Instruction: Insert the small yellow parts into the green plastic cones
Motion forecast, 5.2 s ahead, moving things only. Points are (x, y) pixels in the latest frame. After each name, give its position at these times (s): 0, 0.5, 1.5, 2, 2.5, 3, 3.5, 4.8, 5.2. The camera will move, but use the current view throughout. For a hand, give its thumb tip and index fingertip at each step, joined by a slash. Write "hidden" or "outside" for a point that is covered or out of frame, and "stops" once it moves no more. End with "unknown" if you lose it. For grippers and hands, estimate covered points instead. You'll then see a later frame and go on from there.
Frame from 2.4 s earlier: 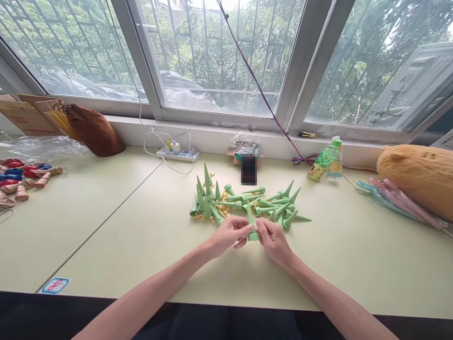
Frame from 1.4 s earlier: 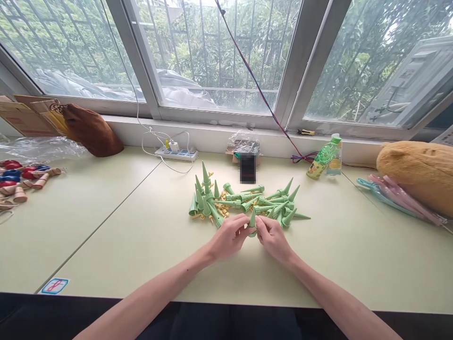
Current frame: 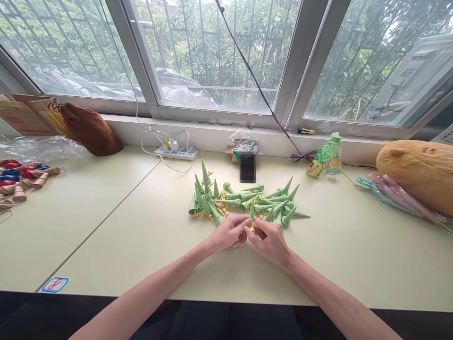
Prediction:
green plastic cone: (253, 216) (253, 216) (253, 218) (245, 210) (242, 213) (240, 210) (237, 208) hidden hidden
small yellow plastic part: (253, 229) (253, 229) (253, 230) (251, 217) (247, 219) (246, 216) (246, 216) hidden hidden
left hand: (253, 220)/(251, 235) (253, 221)/(254, 235) (252, 218)/(251, 235) (249, 216)/(246, 217) (243, 217)/(243, 216) (241, 215)/(240, 218) (243, 210)/(239, 206) (244, 215)/(242, 224) (238, 208)/(239, 214)
right hand: (248, 228)/(261, 238) (249, 229)/(263, 238) (247, 229)/(262, 238) (254, 220)/(256, 227) (259, 220)/(256, 215) (263, 223)/(260, 217) (260, 221)/(259, 221) (251, 224)/(249, 220) (255, 218)/(253, 218)

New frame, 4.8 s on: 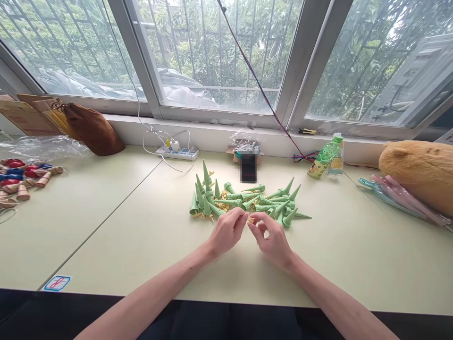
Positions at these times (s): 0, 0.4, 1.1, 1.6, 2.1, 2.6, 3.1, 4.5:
small yellow plastic part: (250, 219) (253, 215) (256, 213) (256, 212) (250, 214) (248, 217) (249, 218) (250, 221)
left hand: (245, 216)/(243, 224) (239, 209)/(240, 214) (243, 212)/(244, 210) (243, 208)/(240, 216) (242, 205)/(240, 211) (244, 208)/(243, 213) (245, 211)/(245, 215) (248, 214)/(246, 219)
right hand: (251, 224)/(250, 221) (256, 218)/(254, 219) (259, 216)/(257, 216) (258, 215)/(257, 215) (256, 217)/(254, 217) (254, 219)/(250, 219) (252, 220)/(250, 220) (252, 219)/(253, 230)

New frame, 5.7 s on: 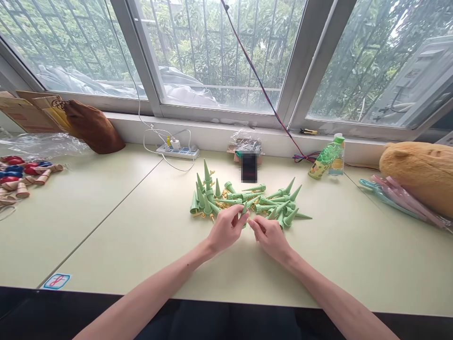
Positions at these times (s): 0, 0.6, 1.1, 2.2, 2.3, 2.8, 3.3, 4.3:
right hand: (251, 221)/(255, 235) (250, 222)/(249, 231) (250, 221)/(247, 223) (251, 222)/(249, 224) (251, 221)/(249, 225) (252, 222)/(258, 234) (252, 221)/(253, 233) (251, 223)/(250, 230)

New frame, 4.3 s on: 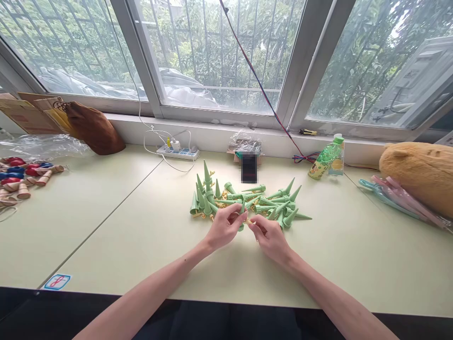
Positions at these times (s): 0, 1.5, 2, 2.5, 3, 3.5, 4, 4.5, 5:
green plastic cone: (242, 215) (243, 215) (245, 213) (245, 213) (243, 215) (245, 215) (245, 215) (233, 199) (189, 167)
left hand: (249, 213)/(246, 219) (248, 214)/(246, 220) (249, 217)/(246, 222) (249, 217)/(247, 223) (244, 210)/(246, 217) (247, 211)/(249, 215) (247, 211)/(248, 215) (240, 206)/(238, 211) (192, 158)/(189, 164)
right hand: (251, 224)/(250, 230) (250, 225)/(249, 230) (250, 224)/(249, 231) (250, 224)/(249, 231) (249, 226)/(252, 232) (247, 227)/(254, 236) (248, 226)/(255, 237) (251, 222)/(253, 242) (249, 222)/(252, 241)

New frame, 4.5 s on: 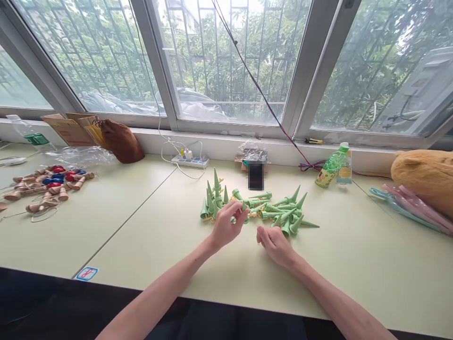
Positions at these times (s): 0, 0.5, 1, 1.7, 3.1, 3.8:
green plastic cone: (241, 204) (201, 174) (207, 181) stops
left hand: (247, 211)/(246, 216) (204, 166)/(201, 171) (207, 171)/(206, 174) (209, 173)/(208, 177) (218, 205)/(215, 211) (229, 216)/(218, 223)

